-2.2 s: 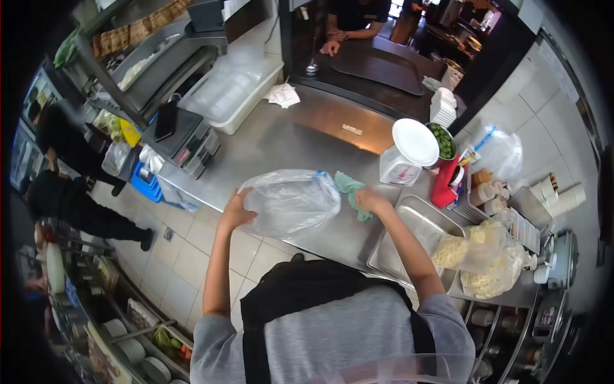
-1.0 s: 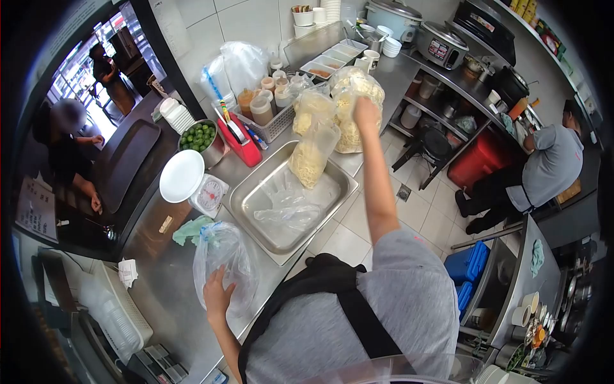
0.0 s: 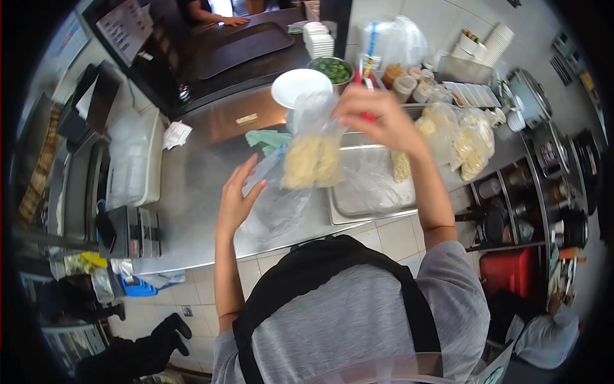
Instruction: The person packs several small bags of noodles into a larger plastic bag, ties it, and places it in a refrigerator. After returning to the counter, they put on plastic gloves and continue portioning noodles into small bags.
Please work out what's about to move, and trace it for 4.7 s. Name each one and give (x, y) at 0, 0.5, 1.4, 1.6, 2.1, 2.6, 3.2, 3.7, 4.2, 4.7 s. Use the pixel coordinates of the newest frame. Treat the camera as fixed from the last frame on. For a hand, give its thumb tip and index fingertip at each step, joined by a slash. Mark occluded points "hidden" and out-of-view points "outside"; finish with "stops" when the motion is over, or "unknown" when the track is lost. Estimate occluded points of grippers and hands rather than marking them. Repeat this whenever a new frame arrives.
large clear plastic bag: (273, 204) (273, 204) (273, 204) (273, 204) (273, 204) (274, 193) (276, 192) (273, 190) (267, 190) (271, 185)
small bag of noodles: (313, 154) (272, 193) (275, 196) (279, 197) (273, 198) (266, 174) (274, 190) (266, 183) (278, 169) (279, 168)
left hand: (267, 185)/(257, 159) (249, 200)/(244, 195) (270, 217)/(273, 208) (268, 204)/(268, 201) (262, 187)/(262, 193) (253, 221)/(238, 204) (264, 226)/(236, 206) (264, 230)/(262, 229) (265, 252)/(260, 227) (271, 231)/(269, 207)
right hand: (343, 121)/(341, 118) (294, 174)/(289, 165) (297, 205)/(287, 194) (291, 196)/(292, 190) (278, 196)/(266, 186) (275, 181)/(263, 163) (271, 196)/(265, 180) (271, 199)/(254, 178) (288, 176)/(281, 153) (484, 149)/(486, 146)

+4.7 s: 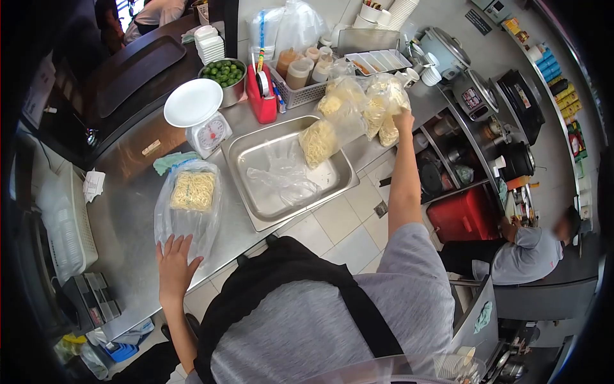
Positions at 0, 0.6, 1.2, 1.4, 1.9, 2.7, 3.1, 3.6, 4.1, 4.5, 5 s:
small bag of noodles: (389, 129) (357, 128) (204, 237) (205, 237) (205, 243) (200, 228) (201, 225) (220, 234) (217, 238) (209, 231) (185, 233)
left hand: (198, 260)/(188, 237) (193, 243)/(185, 219) (210, 254)/(204, 233) (219, 254)/(215, 237) (196, 250)/(183, 233) (189, 230)/(189, 225) (192, 226)/(185, 219) (212, 238)/(207, 236) (207, 228)/(203, 232) (213, 261)/(196, 245) (201, 254)/(196, 249)
right hand: (399, 111)/(400, 108) (389, 84)/(386, 95) (220, 226)/(216, 220) (219, 226)/(215, 220) (218, 204)/(193, 186) (196, 206)/(184, 203) (200, 216)/(199, 213) (223, 227)/(225, 226) (231, 241)/(207, 229) (223, 237)/(200, 217) (192, 239)/(179, 215)

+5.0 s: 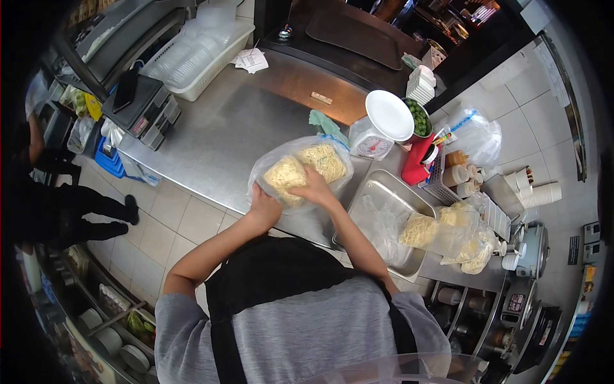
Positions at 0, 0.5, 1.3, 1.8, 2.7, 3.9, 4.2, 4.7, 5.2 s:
small bag of noodles: (286, 179) (288, 174) (308, 166) stops
small bag of noodles: hidden hidden (482, 256) (470, 258) (325, 211) (306, 218) (298, 222) (312, 210) (264, 178)
left hand: (278, 204)/(276, 197) (264, 210)/(260, 209) (285, 221)/(287, 200) (297, 219)/(303, 197) (302, 219)/(300, 211) (296, 208)/(300, 209) (298, 208)/(300, 213) (265, 199)/(260, 177) (252, 195)/(252, 164)
right hand: (289, 190)/(298, 165) (285, 192)/(281, 171) (474, 222)/(488, 214) (488, 254)/(488, 255) (350, 219)/(355, 216) (322, 213)/(324, 199) (315, 224)/(309, 209) (317, 221)/(321, 198) (266, 193)/(279, 168)

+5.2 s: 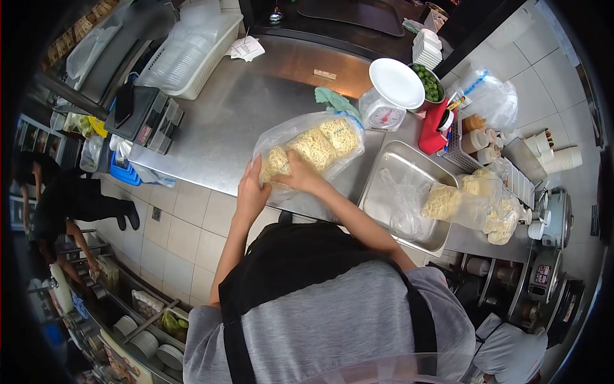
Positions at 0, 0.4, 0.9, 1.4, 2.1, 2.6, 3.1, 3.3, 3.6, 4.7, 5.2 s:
large clear plastic bag: (309, 154) (309, 149) (309, 135) (302, 138) stops
small bag of noodles: (275, 164) (276, 162) (277, 146) stops
small bag of noodles: hidden hidden (507, 220) (508, 222) (524, 238) (367, 197) (334, 187) (327, 186) (326, 199) (313, 198) (303, 152)
left hand: (264, 183)/(259, 152) (264, 176)/(264, 141) (266, 157)/(270, 125) (234, 141)/(229, 117) (259, 134)/(262, 113) (353, 196)/(363, 183) (308, 197)/(304, 187) (322, 194)/(317, 168) (320, 186)/(324, 181) (307, 184)/(309, 188) (260, 155)/(253, 129)
right hand: (279, 179)/(289, 151) (278, 172)/(287, 146) (274, 163)/(283, 135) (500, 215)/(505, 207) (553, 228)/(549, 228) (388, 205)/(398, 197) (358, 195)/(360, 174) (330, 192)/(328, 177) (334, 194)/(334, 187) (318, 193)/(317, 182) (311, 170)/(317, 143)

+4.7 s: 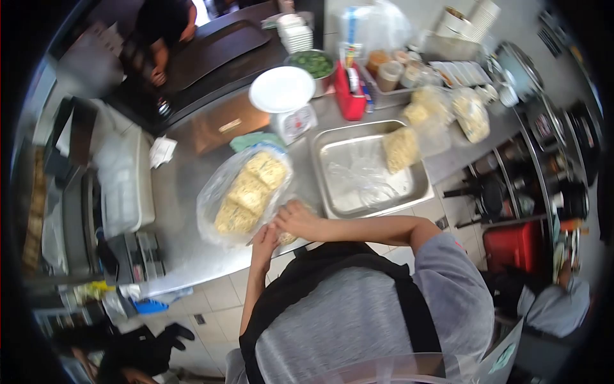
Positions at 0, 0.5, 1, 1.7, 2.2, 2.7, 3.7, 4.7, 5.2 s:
small bag of noodles: (286, 233) (242, 213) (212, 223) (214, 214) stops
small bag of noodles: hidden (428, 104) (428, 104) (428, 104) (431, 102) (420, 85) (279, 227) (292, 226) (286, 232)
left hand: (272, 227)/(277, 228) (220, 234)/(201, 219) (209, 243)/(187, 220) (208, 232)/(193, 209) (187, 228)/(168, 211) (198, 221)/(184, 202) (271, 248)/(259, 253) (290, 243)/(290, 236) (277, 226)/(281, 229)
right hand: (287, 227)/(281, 218) (257, 222)/(246, 198) (215, 231)/(209, 204) (230, 193)/(223, 187) (442, 117)/(441, 115) (440, 65)/(436, 66) (302, 209)/(296, 205) (309, 229)/(306, 227) (295, 232)/(279, 225)

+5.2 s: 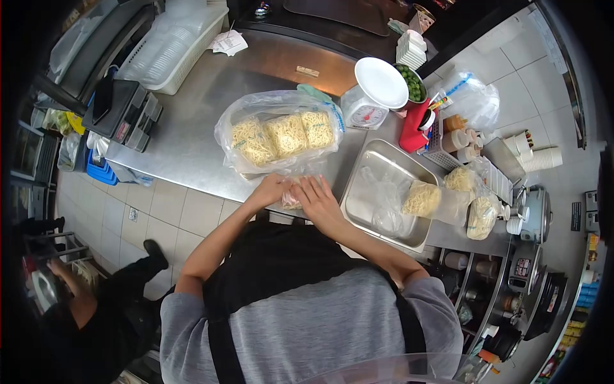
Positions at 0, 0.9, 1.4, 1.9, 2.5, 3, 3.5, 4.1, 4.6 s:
small bag of noodles: (296, 195) (273, 120) (271, 133) (283, 127) (278, 129) (288, 129) stops
small bag of noodles: (463, 181) (463, 181) (463, 181) (463, 181) (479, 203) (484, 194) (319, 183) (309, 184) (313, 176)
left hand: (292, 184)/(290, 190) (229, 116)/(239, 90) (232, 121)/(242, 94) (307, 132)/(302, 120) (306, 134)/(301, 123) (371, 157)/(391, 109) (302, 186)/(300, 182) (308, 175)/(301, 155) (299, 185)/(304, 176)
right hand: (307, 202)/(299, 185) (272, 134)/(286, 110) (272, 128)/(287, 107) (395, 129)/(391, 123) (497, 199)/(494, 199) (521, 192)/(521, 190) (352, 189)/(348, 183) (316, 185)/(319, 164) (331, 179)/(328, 172)

